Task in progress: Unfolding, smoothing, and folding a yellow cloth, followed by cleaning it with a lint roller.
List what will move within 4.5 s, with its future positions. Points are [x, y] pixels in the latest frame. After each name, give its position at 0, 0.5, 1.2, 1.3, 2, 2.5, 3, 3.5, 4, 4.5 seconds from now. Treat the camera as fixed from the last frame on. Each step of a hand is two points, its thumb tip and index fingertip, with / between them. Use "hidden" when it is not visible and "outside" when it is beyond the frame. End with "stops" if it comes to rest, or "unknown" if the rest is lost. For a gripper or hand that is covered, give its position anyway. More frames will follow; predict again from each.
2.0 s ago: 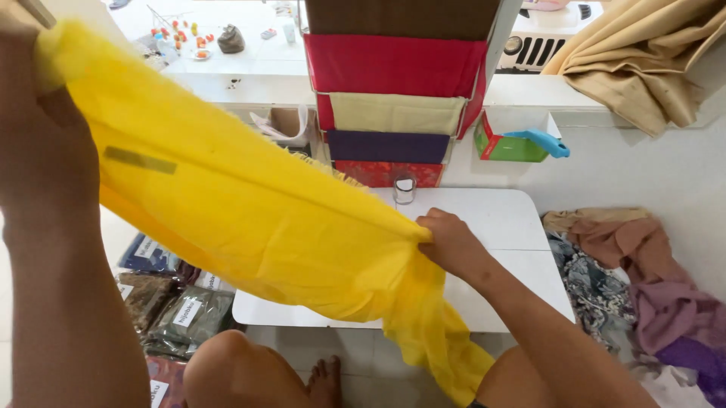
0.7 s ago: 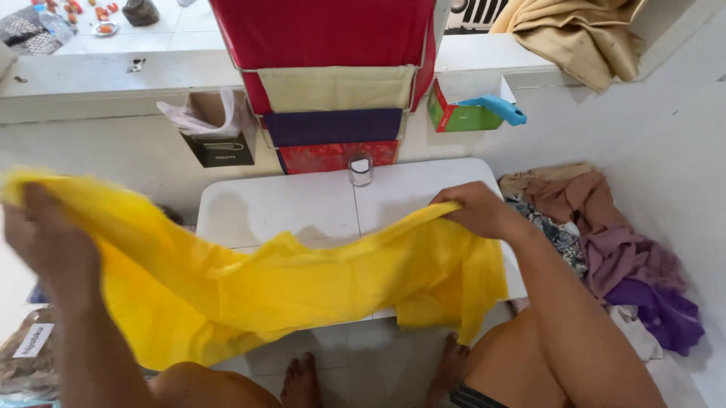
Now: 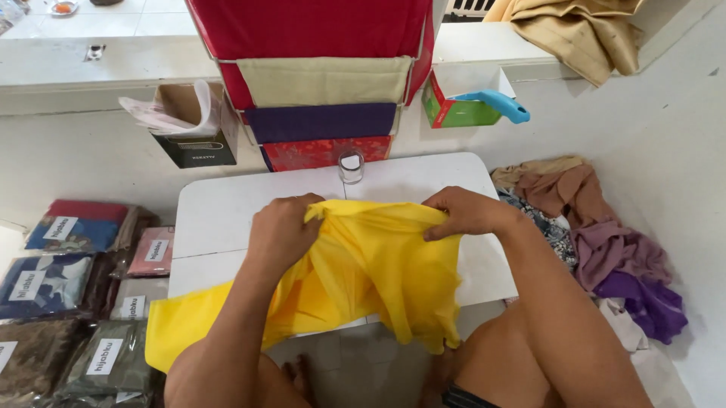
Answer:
yellow cloth: [346, 266] [340, 262] [352, 274] [351, 273] [347, 274] [347, 275] [332, 282] [322, 276] [338, 279] [354, 283]
left hand: [315, 222]/[323, 204] [285, 227]/[286, 205] [344, 231]/[360, 213] [338, 228]/[353, 210] [329, 212]/[335, 198] [335, 216]/[340, 200] [322, 194]/[329, 195] [314, 204]/[310, 192] [380, 243]/[371, 179] [391, 234]/[391, 220]
right hand: [427, 236]/[424, 227] [417, 209]/[410, 207] [398, 214]/[388, 199] [402, 210]/[394, 193] [422, 171]/[422, 151] [427, 171]/[430, 156] [351, 259]/[350, 229] [373, 211]/[371, 209] [414, 221]/[401, 193] [417, 217]/[417, 190]

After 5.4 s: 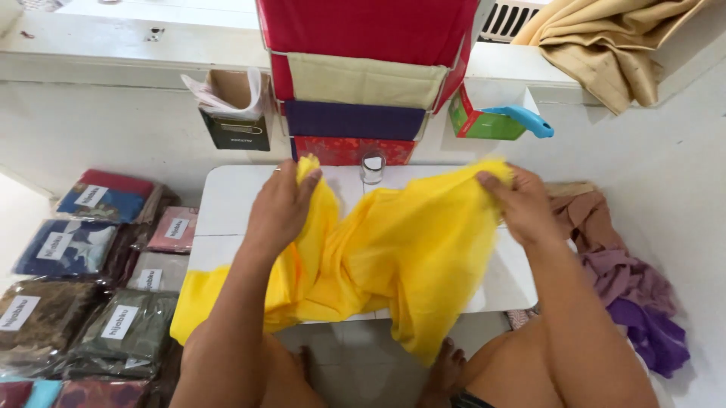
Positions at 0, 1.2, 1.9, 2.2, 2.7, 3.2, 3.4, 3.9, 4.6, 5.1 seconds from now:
yellow cloth: [357, 258] [362, 265] [365, 267] [359, 237] [358, 267] [354, 273] [354, 273] [340, 269] [275, 305] [289, 283]
left hand: [317, 173]/[302, 181] [179, 194]/[176, 190] [232, 184]/[227, 181] [74, 163]/[62, 170] [330, 235]/[325, 242] [354, 255]/[352, 256] [353, 255]/[351, 254] [352, 310]/[345, 300] [19, 281]/[11, 275] outside
right hand: [482, 176]/[485, 178] [540, 170]/[536, 172] [510, 176]/[510, 178] [634, 152]/[642, 164] [420, 232]/[422, 231] [375, 243]/[373, 247] [368, 243]/[366, 250] [378, 240]/[366, 249] [421, 208]/[432, 209] [515, 275]/[517, 254]

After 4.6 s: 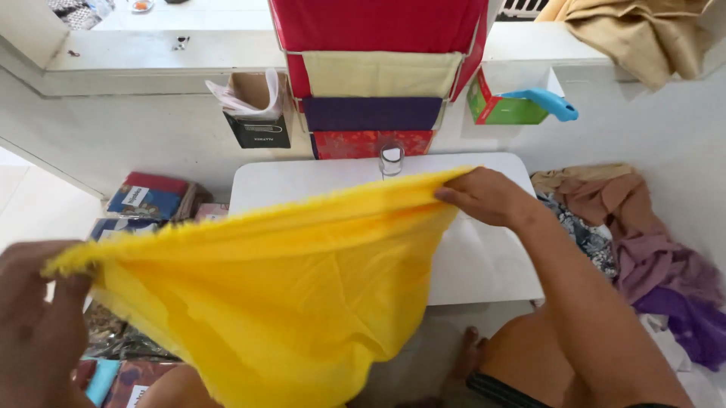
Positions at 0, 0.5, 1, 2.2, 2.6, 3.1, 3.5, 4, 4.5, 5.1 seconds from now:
yellow cloth: [301, 289] [310, 267] [349, 278] [375, 275] [376, 129] [378, 183] [380, 290] [382, 205] [374, 182] [373, 242]
left hand: [85, 266]/[79, 261] [49, 162]/[65, 165] [171, 196]/[181, 211] [188, 221]/[189, 211] [144, 48]/[127, 42] [161, 190]/[159, 187] [130, 246]/[137, 246] [224, 124]/[203, 117] unknown
right hand: [441, 195]/[453, 196] [535, 258]/[537, 237] [554, 234]/[566, 190] [616, 209]/[604, 199] [645, 14]/outside [637, 172]/[639, 152] [687, 230]/[684, 206] [563, 92]/[571, 78] [546, 59]/[553, 43] [497, 200]/[491, 193]

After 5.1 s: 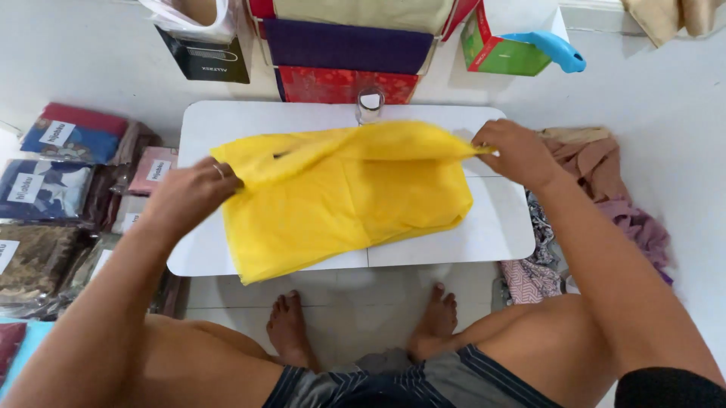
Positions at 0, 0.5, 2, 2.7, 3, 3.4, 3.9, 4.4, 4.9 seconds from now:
left hand: [227, 186]/[239, 180] [229, 235]/[242, 219] [250, 266]/[252, 258] [246, 247]/[243, 242] [246, 249]/[244, 244] [242, 260]/[244, 255] [249, 268]/[253, 259] [253, 268]/[245, 262] [247, 241]/[261, 226]
right hand: [483, 153]/[478, 146] [460, 203]/[458, 192] [454, 210]/[459, 212] [464, 209]/[456, 207] [445, 211]/[466, 200] [479, 211]/[482, 195] [471, 218]/[474, 207] [477, 225]/[482, 214] [467, 209]/[457, 205]

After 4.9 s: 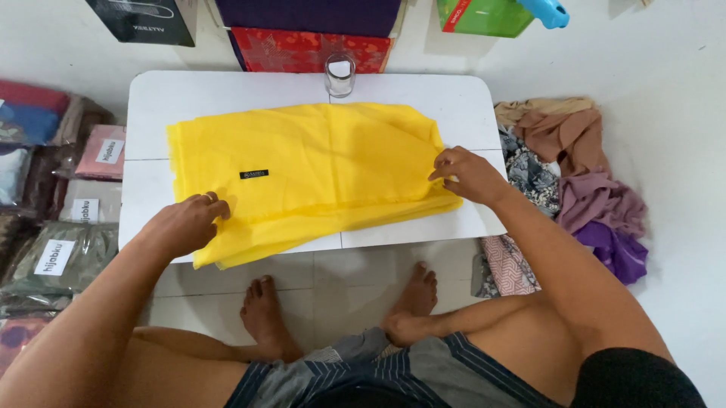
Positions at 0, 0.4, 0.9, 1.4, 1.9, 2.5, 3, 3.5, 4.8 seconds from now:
yellow cloth: [314, 178] [318, 179] [318, 179] [325, 175] [317, 183] [307, 154] [317, 172] [322, 178] [331, 182]
left hand: [210, 226]/[225, 209] [275, 217]/[261, 175] [277, 172]/[282, 153] [178, 173]/[180, 164] [169, 226]/[162, 222] [113, 112]/[98, 88] [179, 215]/[200, 204] [189, 249]/[192, 240] [241, 178]/[244, 151]
right hand: [446, 184]/[436, 180] [427, 129]/[430, 132] [446, 93]/[437, 91] [482, 114]/[477, 106] [492, 134]/[485, 132] [487, 23]/[478, 13] [464, 147]/[453, 142] [474, 180]/[466, 174] [398, 209]/[406, 168]

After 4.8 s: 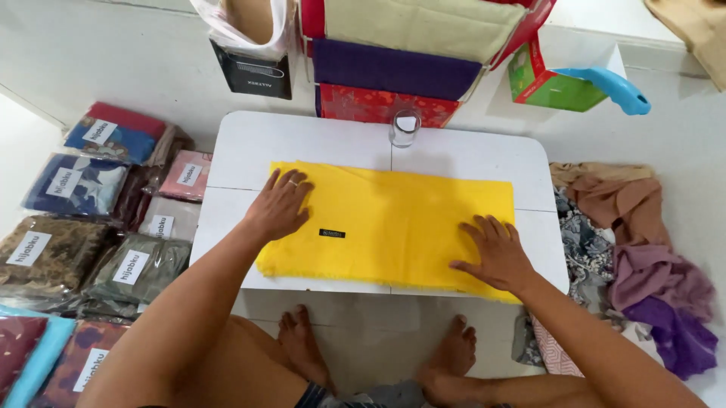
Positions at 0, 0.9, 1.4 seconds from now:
left hand: [305, 217]/[310, 192] [316, 281]/[316, 245] [301, 255]/[309, 247]
right hand: [452, 262]/[462, 222] [461, 296]/[456, 255] [506, 262]/[504, 258]

